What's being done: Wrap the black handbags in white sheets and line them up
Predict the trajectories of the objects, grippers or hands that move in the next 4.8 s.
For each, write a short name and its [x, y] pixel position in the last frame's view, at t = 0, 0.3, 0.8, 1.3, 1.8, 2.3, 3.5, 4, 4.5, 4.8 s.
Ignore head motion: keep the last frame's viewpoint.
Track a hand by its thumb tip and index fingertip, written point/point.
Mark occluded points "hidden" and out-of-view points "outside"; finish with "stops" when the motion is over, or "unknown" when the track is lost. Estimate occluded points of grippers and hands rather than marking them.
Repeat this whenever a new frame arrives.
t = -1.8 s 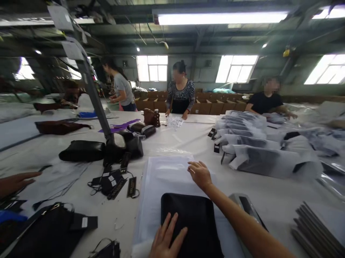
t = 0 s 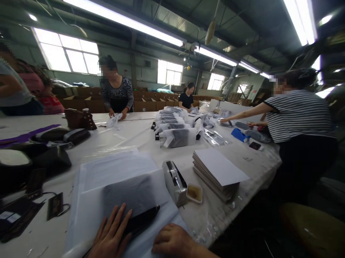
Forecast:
white wrapping sheet: [134, 208] [132, 215] [129, 220] [130, 205] [129, 202] [130, 200] hidden hidden [128, 199] [128, 206]
strip of clear tape: hidden hidden hidden hidden hidden hidden [179, 179] [182, 190] [184, 196] [175, 190]
left hand: [127, 231]/[130, 212] [128, 231]/[130, 210] [128, 241]/[129, 211] [117, 217]/[125, 215] [119, 203]/[119, 204] [117, 196]/[125, 184] unknown
right hand: outside/[152, 251] [154, 256]/[153, 256] [147, 214]/[146, 219] [139, 226]/[135, 203] [147, 191]/[145, 193] [143, 185]/[146, 186] [180, 181]/[179, 183] [185, 191]/[184, 193] [185, 198]/[184, 204] [164, 192]/[163, 194]

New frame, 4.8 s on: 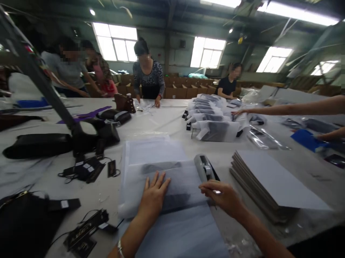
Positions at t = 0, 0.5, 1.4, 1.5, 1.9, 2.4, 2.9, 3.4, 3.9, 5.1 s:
black handbag: [164, 186] [164, 186] [164, 186] [164, 186] [164, 186] [164, 186] [164, 186] [164, 186] [163, 185] [165, 156]
white wrapping sheet: [163, 188] [165, 186] [163, 188] [163, 188] [163, 188] [163, 188] [163, 188] [163, 188] [164, 185] [165, 156]
strip of clear tape: [215, 191] [167, 170] hidden hidden hidden hidden hidden hidden hidden hidden
strip of clear tape: hidden hidden hidden hidden [217, 191] [219, 198] [163, 170] [145, 168] hidden hidden
left hand: [163, 187]/[170, 179] [163, 187]/[170, 178] [163, 187]/[170, 178] [163, 187]/[170, 178] [162, 188]/[170, 179] [163, 187]/[169, 178] [150, 181]/[150, 167] [150, 183]/[141, 167] [149, 180]/[145, 167] [147, 157]/[139, 149]
right hand: [202, 189]/[199, 190] [173, 170]/[173, 171] [215, 183]/[214, 185] [215, 182]/[214, 184] [225, 195]/[221, 192] [224, 202]/[222, 203] [166, 180]/[163, 180] [153, 174]/[141, 164] [168, 170]/[165, 162] [176, 154]/[177, 145]

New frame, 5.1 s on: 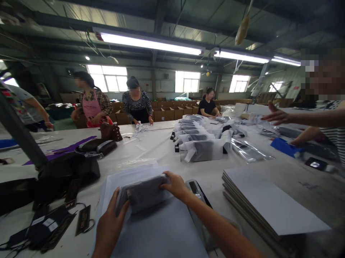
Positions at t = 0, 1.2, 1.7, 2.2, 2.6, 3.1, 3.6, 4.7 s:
black handbag: [147, 193] hidden hidden hidden [210, 159] stops
white wrapping sheet: [147, 193] hidden hidden hidden [209, 158] stops
black handbag: outside outside outside outside [143, 245] outside [153, 248] [153, 235]
left hand: [126, 198]/[118, 188] [146, 197]/[143, 182] unknown

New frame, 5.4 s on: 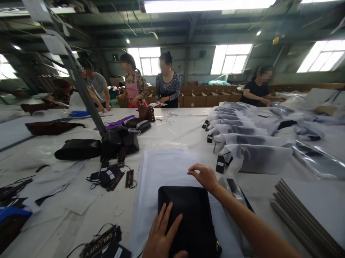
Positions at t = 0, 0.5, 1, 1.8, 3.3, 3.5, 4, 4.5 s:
black handbag: [186, 221] [186, 221] [186, 221] [186, 229] [190, 242] [190, 242] [189, 240] [187, 232]
white wrapping sheet: [178, 204] [172, 183] [174, 184] [190, 218] [190, 254] outside [189, 240] [187, 229]
right hand: [189, 171]/[190, 173] [181, 159]/[179, 157] [184, 160]/[181, 159] [206, 235]/[189, 222] outside outside outside/[197, 248] [213, 246]/[200, 239]

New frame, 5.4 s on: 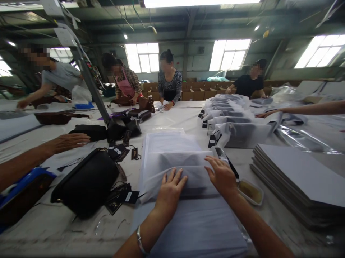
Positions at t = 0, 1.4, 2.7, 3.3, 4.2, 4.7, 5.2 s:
strip of clear tape: hidden [236, 189] [191, 166] hidden hidden hidden hidden
strip of clear tape: hidden hidden hidden hidden [235, 188] [189, 169] [165, 167]
right hand: [209, 167]/[206, 159] [239, 189]/[238, 188] [192, 166]/[196, 161] [231, 173]/[230, 176] [238, 193]/[238, 192] [204, 181]/[200, 181] [169, 170]/[171, 168]

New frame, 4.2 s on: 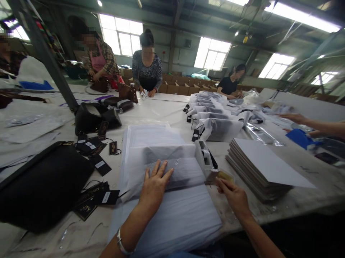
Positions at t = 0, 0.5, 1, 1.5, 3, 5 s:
black handbag: [166, 168] [166, 168] [166, 168] [166, 168] [198, 123] hidden
white wrapping sheet: [164, 170] [164, 170] [164, 170] [164, 170] [196, 123] hidden
strip of clear tape: [215, 176] [176, 161] [150, 161] [157, 158] hidden hidden
left hand: [165, 178]/[173, 169] [153, 170]/[158, 156] [151, 171]/[145, 153] [153, 172]/[155, 161] [186, 124]/[183, 124] [182, 153]/[183, 153]
right hand: [218, 181]/[217, 179] [190, 172]/[186, 172] [154, 164]/[157, 161] [165, 149]/[165, 145] [213, 119]/[211, 111] unknown

